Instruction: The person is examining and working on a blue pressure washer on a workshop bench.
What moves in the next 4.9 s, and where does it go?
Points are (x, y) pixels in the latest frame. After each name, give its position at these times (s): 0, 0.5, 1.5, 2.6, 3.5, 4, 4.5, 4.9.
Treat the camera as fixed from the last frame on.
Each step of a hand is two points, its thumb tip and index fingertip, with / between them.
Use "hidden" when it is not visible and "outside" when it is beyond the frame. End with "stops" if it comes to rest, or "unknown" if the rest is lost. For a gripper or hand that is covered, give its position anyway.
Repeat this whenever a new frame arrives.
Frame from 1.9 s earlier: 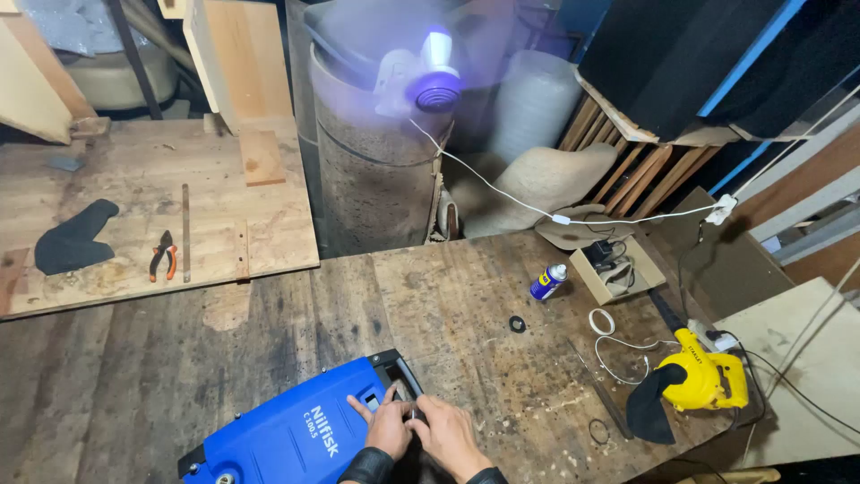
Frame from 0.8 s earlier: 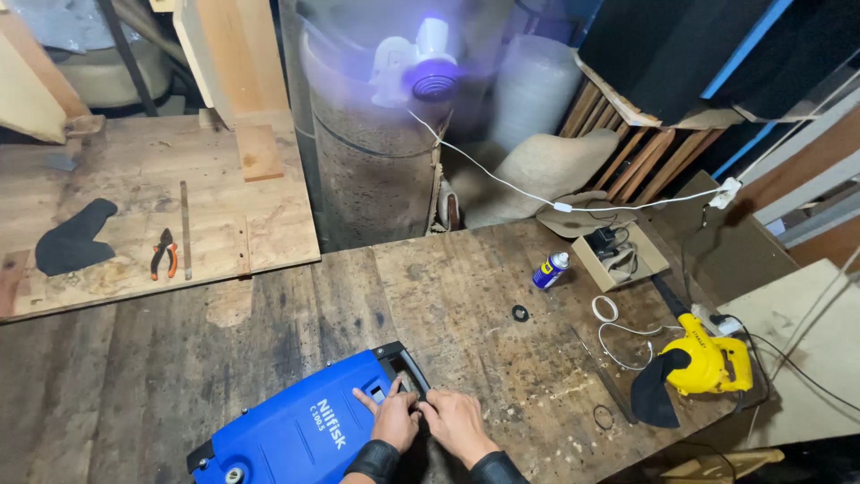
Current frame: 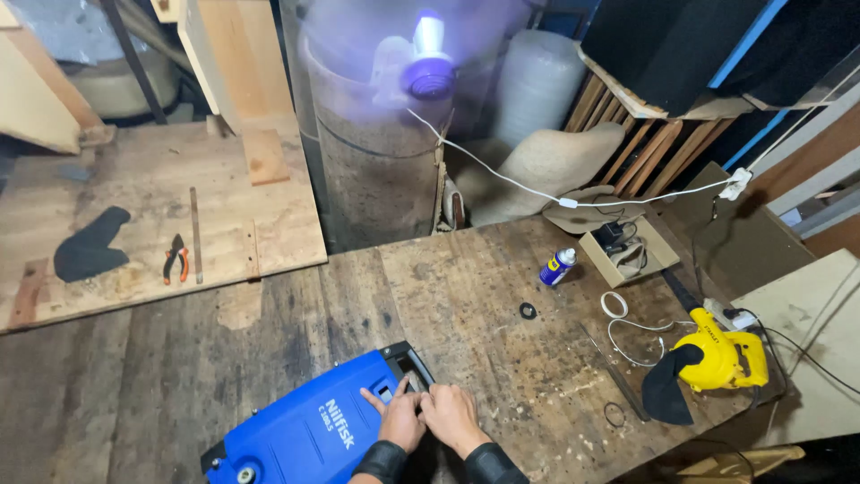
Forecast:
left hand: (423, 413)/(429, 404) (422, 416)/(424, 412) (420, 414)/(424, 413) (421, 406)/(424, 408) (423, 405)/(424, 407) (423, 409)/(424, 402) (420, 416)/(421, 403) (417, 427)/(404, 388)
right hand: (423, 395)/(433, 404) (436, 405)/(437, 398) (428, 422)/(426, 410) (420, 395)/(431, 400) (420, 396)/(426, 415) (420, 401)/(428, 410) (428, 393)/(432, 405) (435, 396)/(442, 404)

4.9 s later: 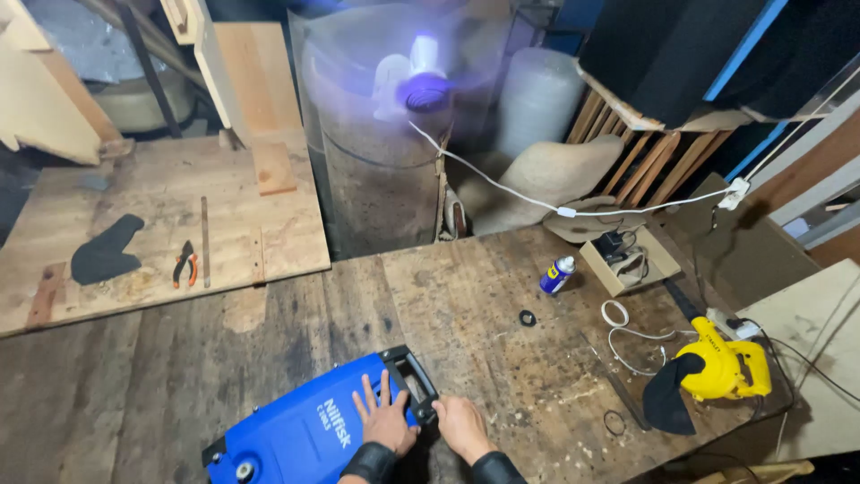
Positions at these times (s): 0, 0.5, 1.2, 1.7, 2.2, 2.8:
blue Nilfisk pressure washer: (318, 422) (324, 445) (331, 450) (333, 446) (331, 437) (331, 437)
small metal hex key: (435, 402) (458, 432) outside (421, 466) (407, 437) (400, 441)
left hand: (417, 432)/(404, 393) (421, 450)/(421, 417) outside outside/(390, 458) (403, 453)/(405, 437) (403, 453)/(409, 446)
right hand: (435, 401)/(441, 410) (467, 426)/(472, 433) outside (425, 458)/(437, 468) (410, 433)/(423, 441) (401, 447)/(411, 449)

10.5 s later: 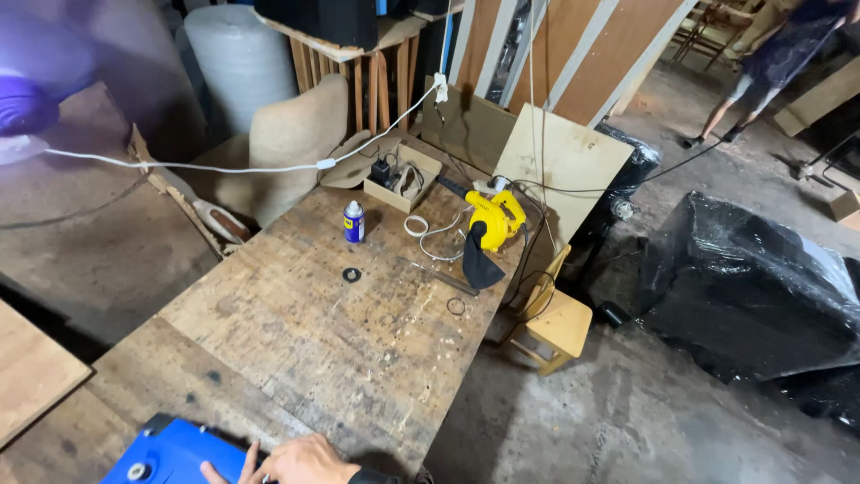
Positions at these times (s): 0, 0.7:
left hand: (274, 465)/(270, 440) outside
right hand: outside/(268, 480) (299, 463)/(293, 459)

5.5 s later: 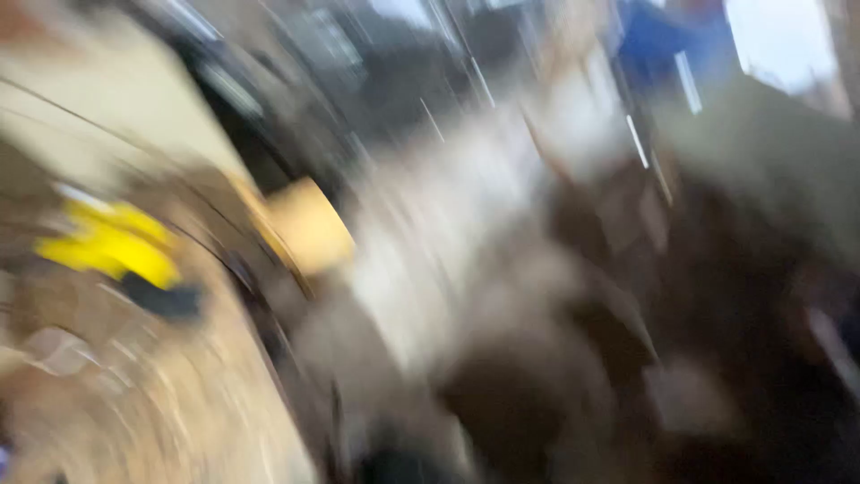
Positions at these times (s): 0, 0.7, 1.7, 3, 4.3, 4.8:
left hand: (324, 483)/(319, 466) outside outside outside unknown
right hand: (294, 440)/(284, 431) outside outside outside unknown

